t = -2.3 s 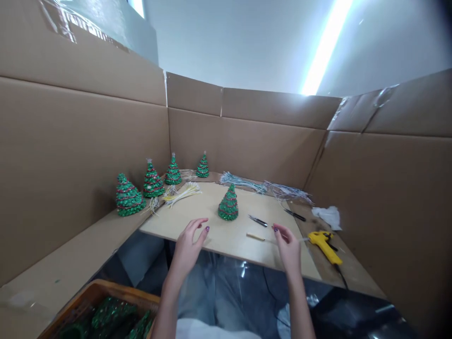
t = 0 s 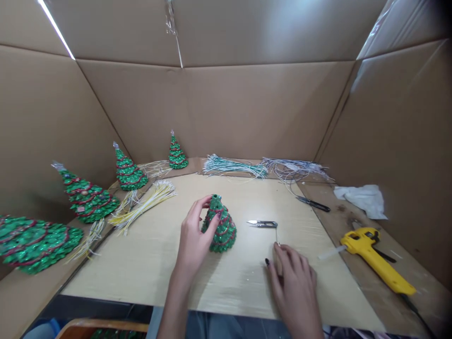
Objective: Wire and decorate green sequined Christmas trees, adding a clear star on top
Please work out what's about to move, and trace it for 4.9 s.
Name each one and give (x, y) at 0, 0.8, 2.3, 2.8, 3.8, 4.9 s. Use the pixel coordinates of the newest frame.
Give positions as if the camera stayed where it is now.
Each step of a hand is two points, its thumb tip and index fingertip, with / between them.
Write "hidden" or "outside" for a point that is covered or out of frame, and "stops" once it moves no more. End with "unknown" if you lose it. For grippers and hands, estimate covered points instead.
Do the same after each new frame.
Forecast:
green sequined tree with open top: (220, 225) (224, 235) (225, 239) (225, 240) (227, 246) (227, 246)
left hand: (216, 214)/(214, 198) (228, 227)/(216, 212) (223, 239)/(216, 228) (223, 238)/(217, 231) (206, 244)/(200, 232) (183, 258)/(174, 254)
right hand: (270, 262)/(274, 247) (275, 261)/(275, 247) (278, 261)/(278, 249) (278, 261)/(277, 250) (318, 197)/(315, 191) unknown

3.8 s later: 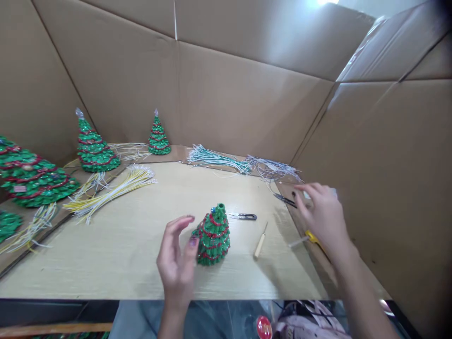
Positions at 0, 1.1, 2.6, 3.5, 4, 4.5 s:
wooden-handled awl: (261, 243) (261, 243) (261, 243) (261, 243) (266, 237) (275, 241)
clear plastic star: hidden hidden (270, 244) (262, 251) (253, 252) (255, 254)
left hand: (194, 232)/(187, 221) (166, 247)/(154, 244) (259, 261)/(267, 249) (262, 259)/(267, 251) (257, 255)/(255, 250) (257, 258)/(260, 255)

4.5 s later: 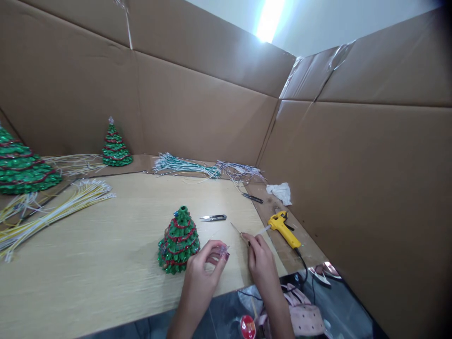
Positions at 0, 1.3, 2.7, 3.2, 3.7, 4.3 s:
clear plastic star: (222, 250) (216, 256) (201, 265) (202, 265) (203, 266) (205, 268)
yellow hot glue gun: (283, 229) (290, 248) (276, 283) (280, 282) (277, 279) (260, 269)
left hand: (224, 253)/(227, 250) (215, 256)/(211, 253) (202, 267)/(195, 267) (203, 266)/(197, 265) stops
right hand: (252, 246)/(241, 236) (287, 257)/(269, 257) (273, 303)/(251, 317) (274, 305)/(263, 323) (278, 305)/(254, 321) (264, 284)/(248, 311)

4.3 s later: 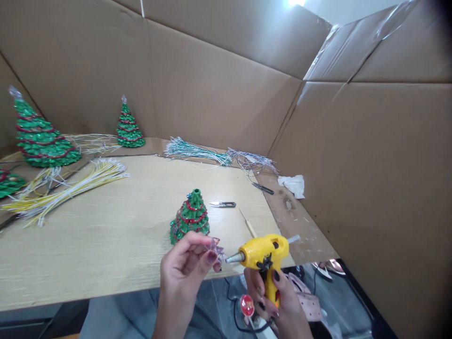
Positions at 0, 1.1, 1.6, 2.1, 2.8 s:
clear plastic star: (217, 250) (212, 247) (208, 240) (212, 240) (201, 238)
yellow hot glue gun: (267, 257) (280, 244) (320, 256) (283, 288) (327, 236)
left hand: (215, 249)/(212, 248) (210, 245)/(205, 246) (210, 241)/(203, 242) (212, 245)/(208, 242) (200, 245)/(195, 237)
right hand: (275, 272)/(256, 295) (283, 257)/(275, 272) (305, 258)/(301, 253) (269, 309)/(273, 299) (307, 237)/(306, 237)

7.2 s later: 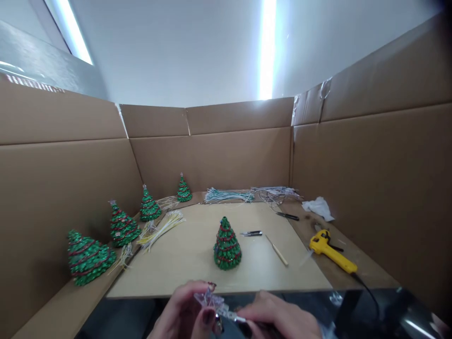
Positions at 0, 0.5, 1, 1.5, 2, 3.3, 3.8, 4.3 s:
clear plastic star: hidden hidden (222, 296) (219, 290) (214, 286) (207, 287) (209, 287) (203, 280)
thin white light wire: (244, 266) (241, 322) (243, 306) (239, 302) (233, 293) (219, 294) (220, 291) (219, 289)

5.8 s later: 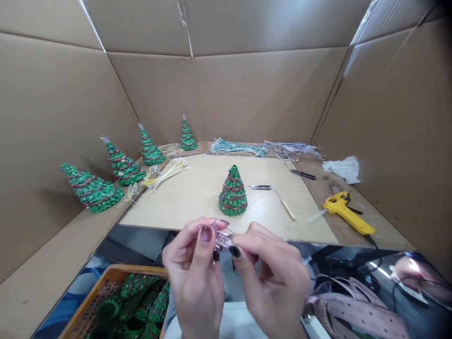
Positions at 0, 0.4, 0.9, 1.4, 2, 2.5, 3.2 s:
clear plastic star: (218, 237) (201, 234) (210, 240) (214, 238) (213, 242) (212, 249) (218, 244)
left hand: (213, 223)/(217, 224) (191, 229)/(203, 225) (201, 239)/(217, 232) (203, 234)/(218, 228) (206, 236)/(217, 232) (200, 246)/(222, 243) (209, 238)/(225, 233)
right hand: (234, 247)/(224, 264) (220, 243)/(217, 247) (228, 245)/(222, 247) (233, 243)/(227, 248) (233, 244)/(228, 252) (219, 254)/(220, 249) (233, 242)/(227, 243)

